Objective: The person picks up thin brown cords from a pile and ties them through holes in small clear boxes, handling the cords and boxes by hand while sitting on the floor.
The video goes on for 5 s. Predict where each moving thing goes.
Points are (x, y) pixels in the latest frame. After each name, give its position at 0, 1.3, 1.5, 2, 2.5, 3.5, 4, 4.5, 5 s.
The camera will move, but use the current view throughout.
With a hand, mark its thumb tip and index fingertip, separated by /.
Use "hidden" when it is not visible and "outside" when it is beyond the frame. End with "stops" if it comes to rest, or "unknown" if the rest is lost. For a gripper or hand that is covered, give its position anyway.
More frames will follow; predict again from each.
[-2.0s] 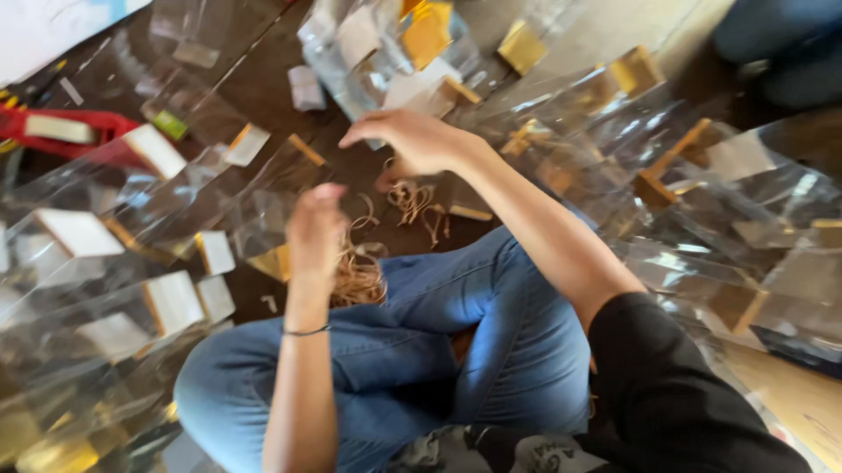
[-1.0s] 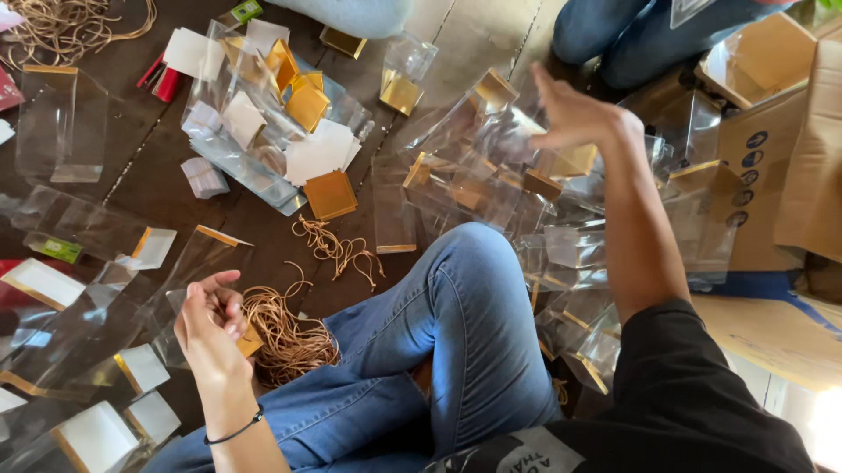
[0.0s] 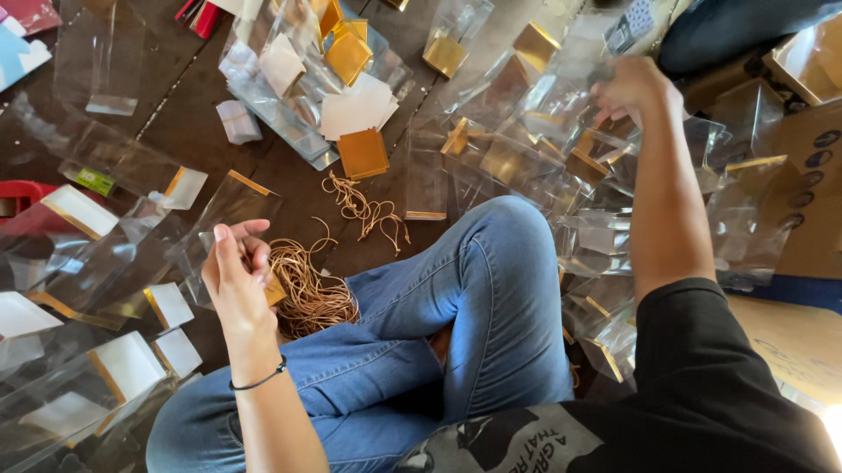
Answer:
thin brown cord: hidden (114, 316) (110, 311) (122, 307) (158, 267) (229, 228) (195, 232) (237, 227) (268, 264)
clear box with white and gold base: hidden hidden hidden (448, 92) (559, 54) (538, 67) stops
left hand: (220, 228)/(266, 227) (60, 340)/(63, 326) (66, 328)/(73, 319) (77, 322)/(83, 312) (130, 259)/(128, 245) (159, 241)/(168, 219) (176, 240)/(180, 227) (92, 273)/(76, 250) (231, 243)/(173, 214)
right hand: (596, 94)/(602, 62) (576, 65)/(557, 58) (369, 185)/(410, 128) (442, 151)/(481, 152) (544, 3)/(596, 8) (286, 231)/(277, 238) (274, 225)/(270, 218) (332, 166)/(331, 166) (275, 253)/(268, 250)

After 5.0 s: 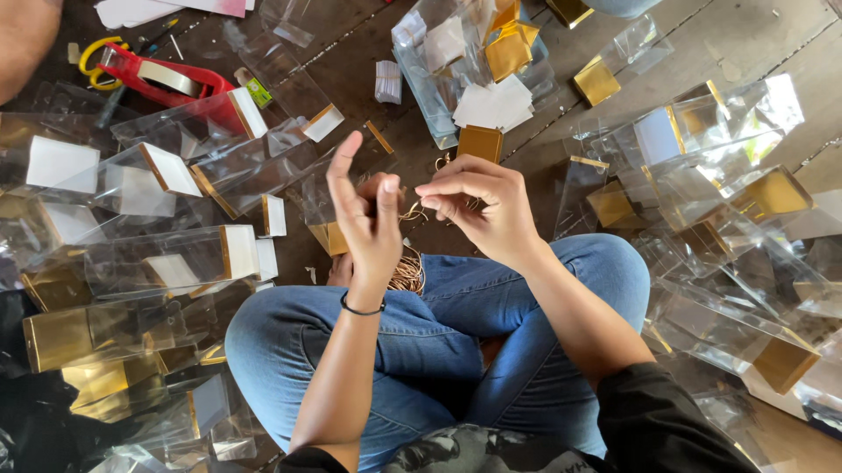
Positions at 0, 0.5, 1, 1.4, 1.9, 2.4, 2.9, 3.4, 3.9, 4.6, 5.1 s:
thin brown cord: (410, 208) (419, 204) (437, 192) (432, 186) (441, 195) (418, 181) (424, 194) (409, 206) (421, 199) (413, 184) (425, 182)
left hand: (387, 179)/(353, 137) (400, 184)/(409, 146) (443, 193)/(450, 208) (420, 184)/(435, 195) (431, 191)/(440, 201) (410, 178)/(418, 174) (420, 198)/(419, 202) (419, 221)/(410, 226) (413, 195)/(418, 189) (403, 187)/(411, 187) (418, 182)/(423, 183)
right hand: (423, 201)/(419, 196) (433, 187)/(431, 182) (441, 182)/(442, 184) (436, 180)/(435, 180) (449, 191)/(449, 191) (425, 195)/(427, 200) (433, 204)/(429, 192) (415, 214)/(421, 215) (422, 196)/(426, 187) (424, 177)/(418, 179) (427, 187)/(427, 191)

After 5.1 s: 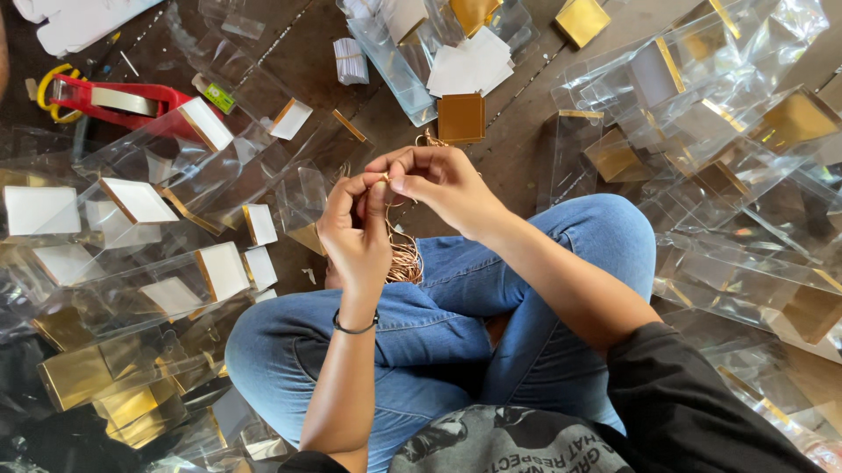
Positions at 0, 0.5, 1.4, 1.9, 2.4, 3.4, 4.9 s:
thin brown cord: (387, 179) (383, 177) (375, 179) (385, 191) (379, 180) (369, 189) (389, 177)
left hand: (379, 180)/(386, 180) (369, 187)/(376, 175) (360, 192)/(373, 188) (384, 189)/(387, 186) (379, 183)/(379, 186) (369, 192)/(369, 190) (388, 186)/(387, 178)
right hand: (389, 185)/(391, 188) (390, 174)/(387, 169) (396, 165)/(391, 162) (390, 177)/(383, 177) (388, 186)/(391, 181) (381, 186)/(376, 180) (392, 172)/(394, 170)

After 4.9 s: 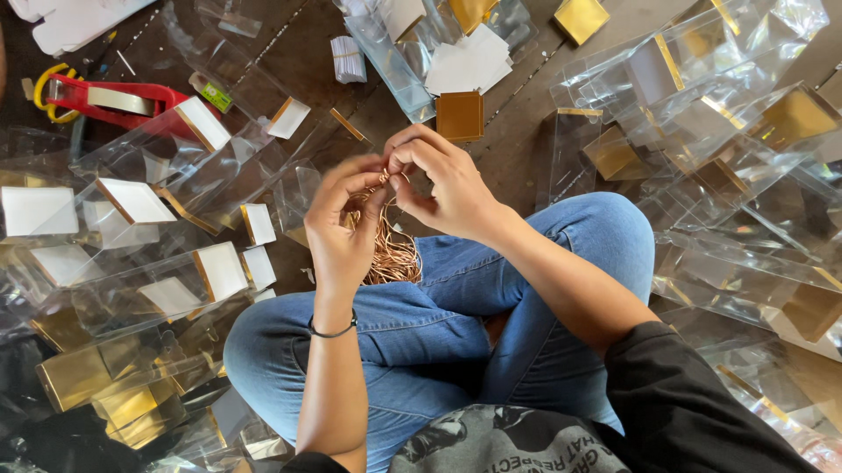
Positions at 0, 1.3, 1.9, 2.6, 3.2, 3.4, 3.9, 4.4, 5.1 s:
thin brown cord: (385, 177) (391, 195) (326, 181) (285, 211) (283, 216) (301, 190) (388, 157) (285, 168) (366, 199)
left hand: (385, 186)/(384, 178) (341, 181)/(333, 167) (265, 183)/(287, 189) (206, 216)/(241, 241) (199, 217)/(232, 241) (244, 184)/(274, 206) (357, 193)/(368, 198) (233, 201)/(256, 214) (333, 199)/(349, 150)
right hand: (389, 172)/(391, 170) (399, 192)/(394, 183) (365, 193)/(365, 185) (340, 234)/(338, 234) (339, 240)/(333, 244) (360, 202)/(357, 200) (435, 126)/(427, 131) (344, 208)/(341, 207) (376, 185)/(371, 189)

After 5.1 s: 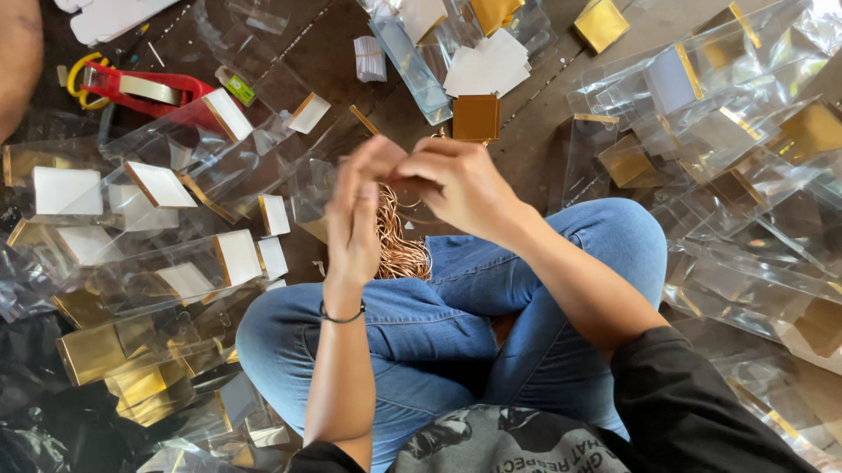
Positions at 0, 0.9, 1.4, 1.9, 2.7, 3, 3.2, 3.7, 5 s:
thin brown cord: (392, 187) (401, 188) (420, 191) (424, 190) (425, 181) (429, 179) (423, 185) (384, 178) (389, 194)
left hand: (362, 183)/(379, 139) (393, 196)/(407, 214) (410, 198)/(414, 204) (408, 195)/(421, 201) (412, 191)/(427, 194) (419, 193)/(431, 194) (402, 192)/(413, 186) (351, 185)/(366, 174) (387, 201)/(395, 204)
right hand: (401, 175)/(396, 179) (407, 185)/(404, 182) (422, 181)/(426, 181) (426, 169)/(424, 177) (429, 164)/(445, 163) (435, 160)/(449, 158) (417, 158)/(419, 156) (404, 170)/(408, 174) (398, 205)/(391, 189)

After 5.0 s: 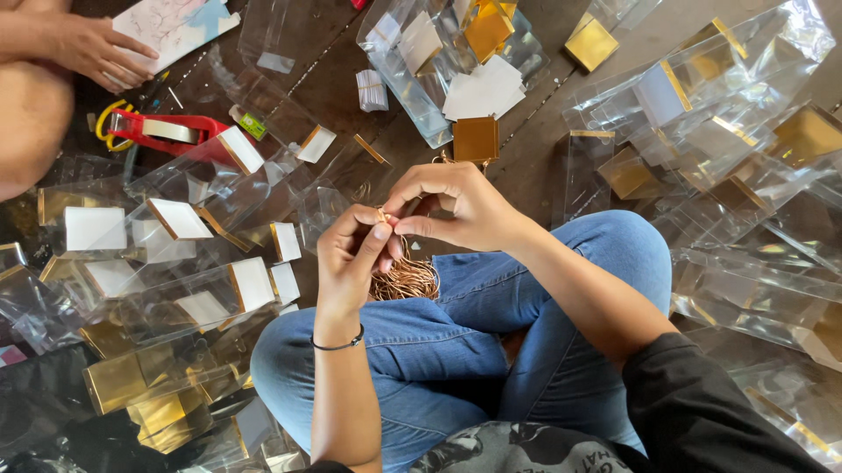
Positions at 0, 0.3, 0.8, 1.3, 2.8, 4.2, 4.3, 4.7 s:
thin brown cord: (385, 217) (395, 221) (371, 225) (385, 210) (378, 194) (372, 222) (375, 215) (381, 214)
left hand: (385, 223)/(393, 226) (387, 216)/(392, 220) (383, 235)/(377, 245) (378, 208)/(380, 205) (372, 200)/(376, 194) (387, 231)/(389, 233) (386, 232)/(389, 232) (384, 207)/(386, 200)
right hand: (394, 227)/(386, 212) (397, 224)/(401, 213) (380, 233)/(389, 239) (389, 206)/(387, 202) (391, 225)/(390, 211) (384, 226)/(385, 233) (391, 229)/(388, 233) (391, 207)/(390, 202)

